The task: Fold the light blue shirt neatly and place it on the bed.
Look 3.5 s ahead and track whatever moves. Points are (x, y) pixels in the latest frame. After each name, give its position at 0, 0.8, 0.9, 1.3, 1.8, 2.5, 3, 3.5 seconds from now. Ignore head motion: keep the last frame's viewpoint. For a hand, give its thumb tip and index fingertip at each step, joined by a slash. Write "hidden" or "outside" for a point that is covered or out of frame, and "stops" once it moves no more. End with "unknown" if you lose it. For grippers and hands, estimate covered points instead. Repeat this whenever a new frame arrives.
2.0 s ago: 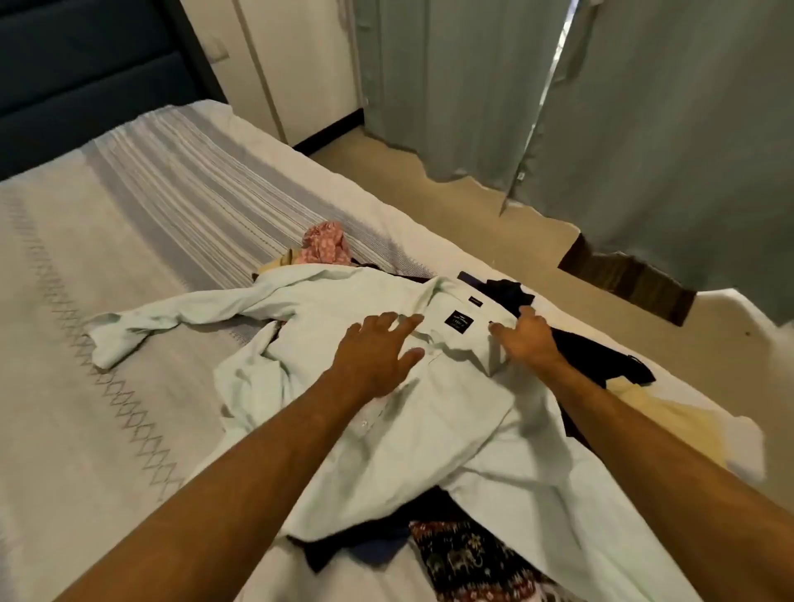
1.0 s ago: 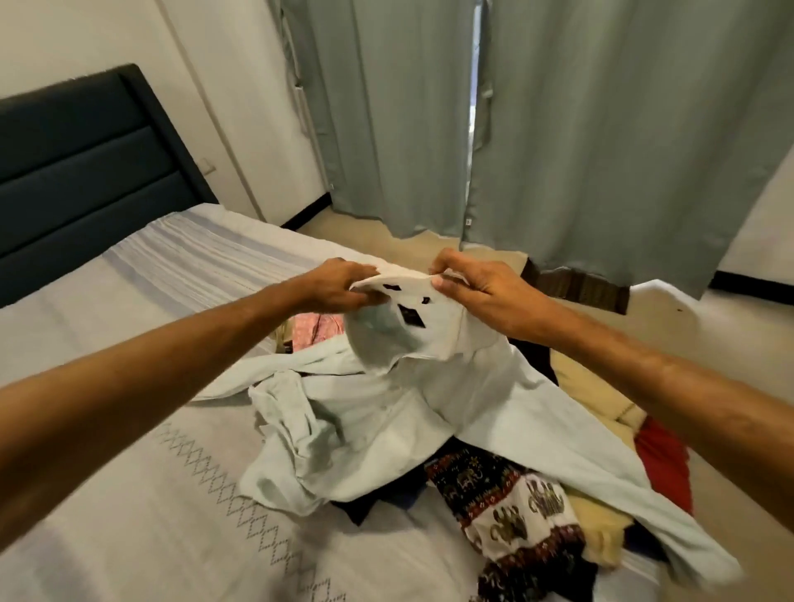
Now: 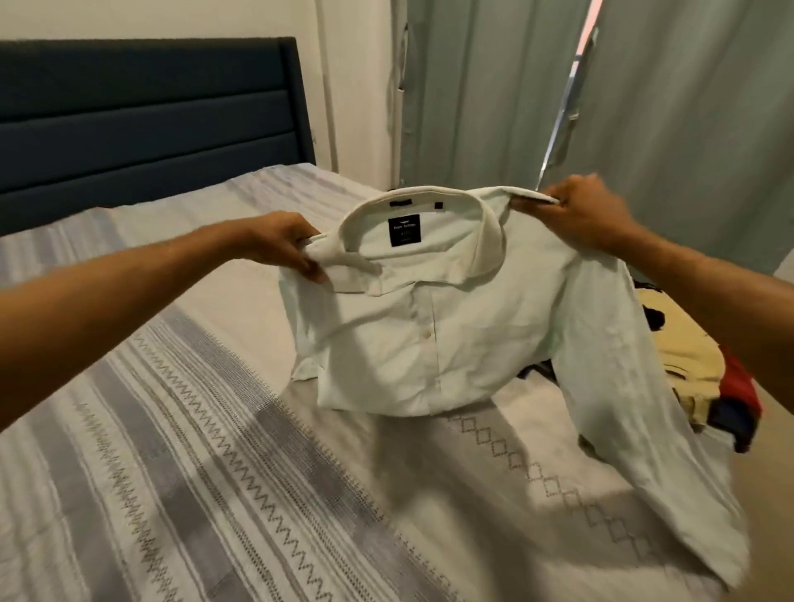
light blue long-sleeved shirt: (434, 317) (373, 20) (351, 11) (329, 247) (313, 431) (369, 516) (391, 572) (400, 544)
left hand: (326, 285)/(322, 272) outside outside (233, 261)/(224, 259) (218, 582)/(232, 557) outside outside (242, 517)/(280, 478)
right hand: (513, 198)/(544, 221) outside outside (482, 238)/(475, 239) (478, 555)/(466, 564) outside outside outside

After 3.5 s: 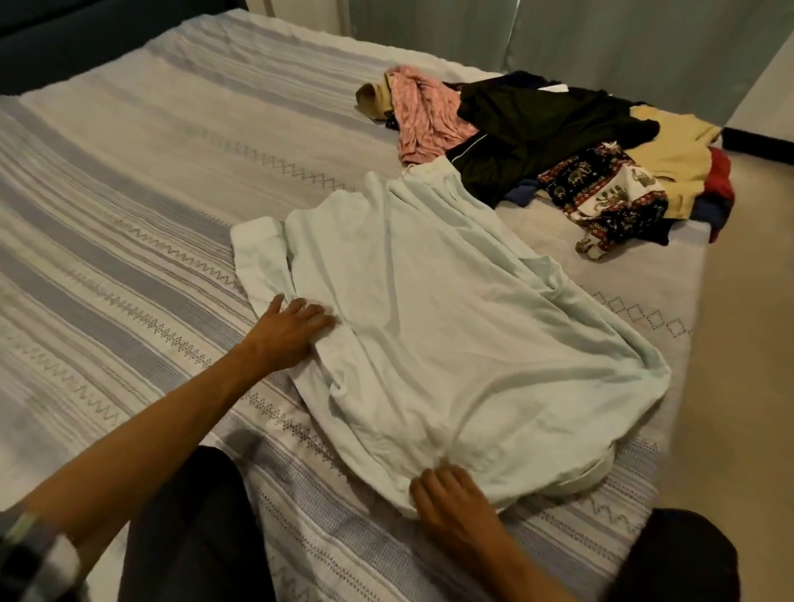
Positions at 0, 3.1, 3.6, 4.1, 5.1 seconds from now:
light blue long-sleeved shirt: (447, 341) hidden hidden (527, 106) (500, 364)

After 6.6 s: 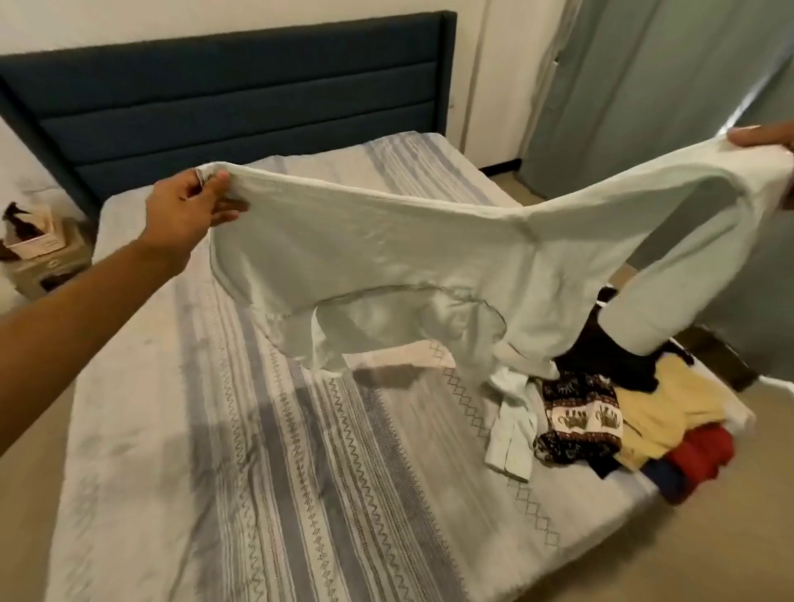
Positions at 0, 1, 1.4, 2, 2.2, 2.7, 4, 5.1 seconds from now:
light blue long-sleeved shirt: hidden hidden hidden hidden (271, 456) (310, 489) (315, 491) (337, 492)

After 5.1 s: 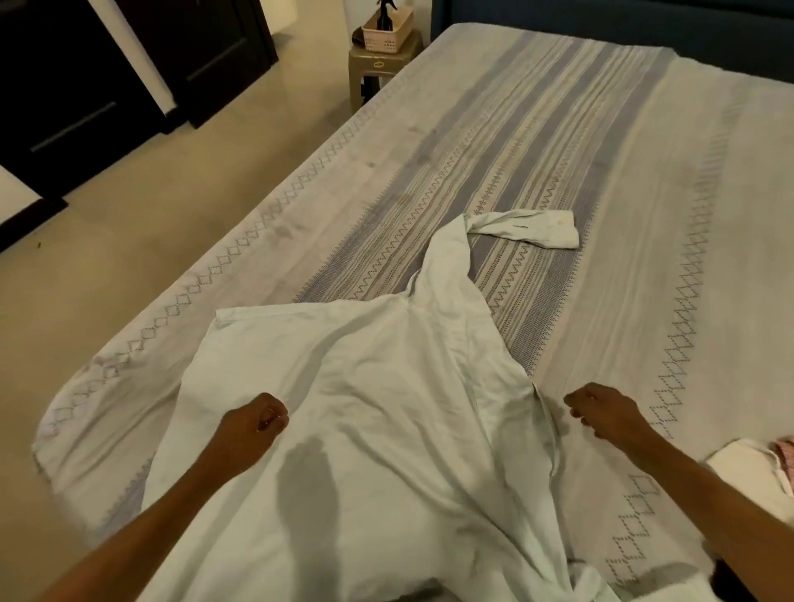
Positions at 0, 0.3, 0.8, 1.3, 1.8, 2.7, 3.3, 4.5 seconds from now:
light blue long-sleeved shirt: (385, 447) (385, 447) (375, 437) (386, 428) (394, 430) (385, 425) (370, 428) (386, 433)
left hand: (282, 424)/(280, 423) (234, 348)/(234, 339) (251, 314)/(244, 309) (245, 315)/(237, 311) (395, 328)/(394, 307) (403, 345)/(391, 306) (225, 493)/(171, 484) outside
right hand: (569, 401)/(570, 408) (496, 329)/(508, 326) (463, 306)/(470, 312) (477, 297)/(483, 309) (482, 312)/(493, 331) (472, 252)/(487, 262) (520, 558)/(545, 561) outside/(573, 592)

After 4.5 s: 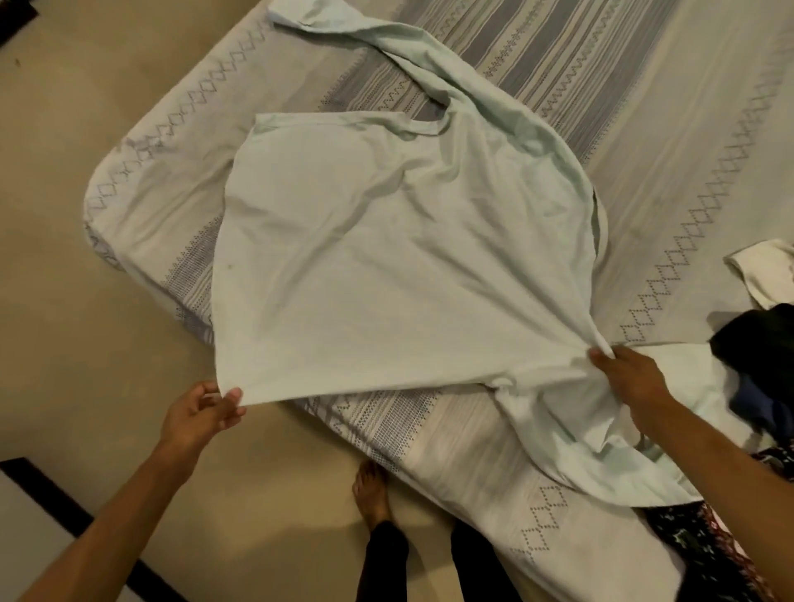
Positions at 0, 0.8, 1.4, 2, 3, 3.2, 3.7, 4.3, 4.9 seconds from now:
light blue long-sleeved shirt: (416, 254) (424, 266) (418, 268) (422, 292) (425, 259) (432, 252) (438, 248) (422, 248) (420, 223)
left hand: (236, 390)/(230, 393) (252, 396)/(251, 389) (254, 402)/(237, 428) (242, 430)/(226, 453) (257, 357)/(222, 340) (263, 333)/(229, 304) (275, 289)/(261, 299) (302, 171)/(298, 147) (289, 142)/(285, 137)
right hand: (584, 346)/(591, 345) (622, 355)/(615, 361) (614, 364)/(625, 370) (642, 391)/(650, 394) (620, 315)/(632, 301) (619, 310)/(614, 270) (627, 293)/(618, 288) (536, 153)/(538, 154) (556, 124)/(562, 141)

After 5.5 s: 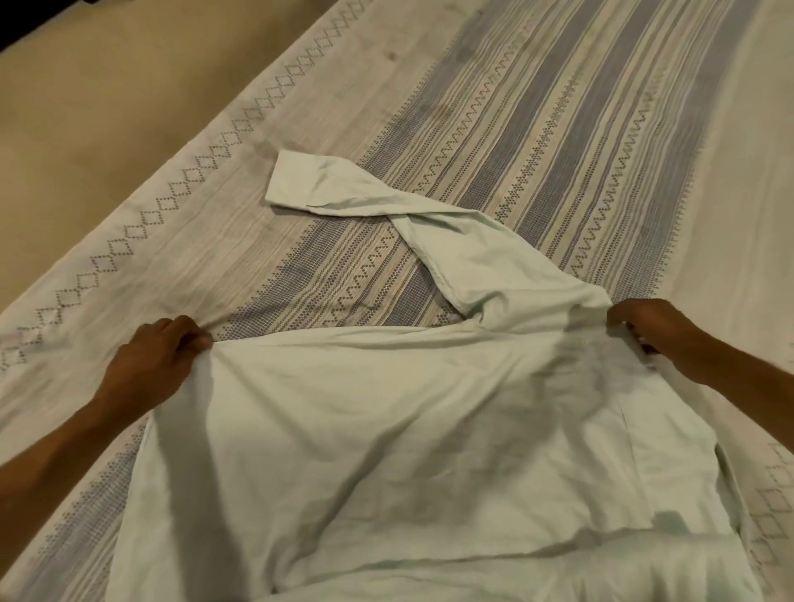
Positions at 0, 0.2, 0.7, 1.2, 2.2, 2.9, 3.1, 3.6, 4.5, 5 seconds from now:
light blue long-sleeved shirt: (422, 459) (427, 452) (424, 431) (435, 468) (470, 501) (455, 503) (447, 503) (422, 500) (446, 514) (428, 483)
left hand: (209, 337)/(199, 342) (259, 302)/(242, 310) (332, 327)/(327, 330) (356, 376)/(342, 348) outside/(411, 599) outside/(367, 583) outside/(312, 598) outside/(209, 601) outside (554, 560)/(508, 512)
right hand: (600, 322)/(608, 327) (556, 265)/(574, 260) (487, 178)/(482, 176) (659, 367)/(683, 350) outside (743, 572)/(716, 594) outside (642, 435)/(644, 428) (748, 570)/outside (557, 440)/(571, 391)

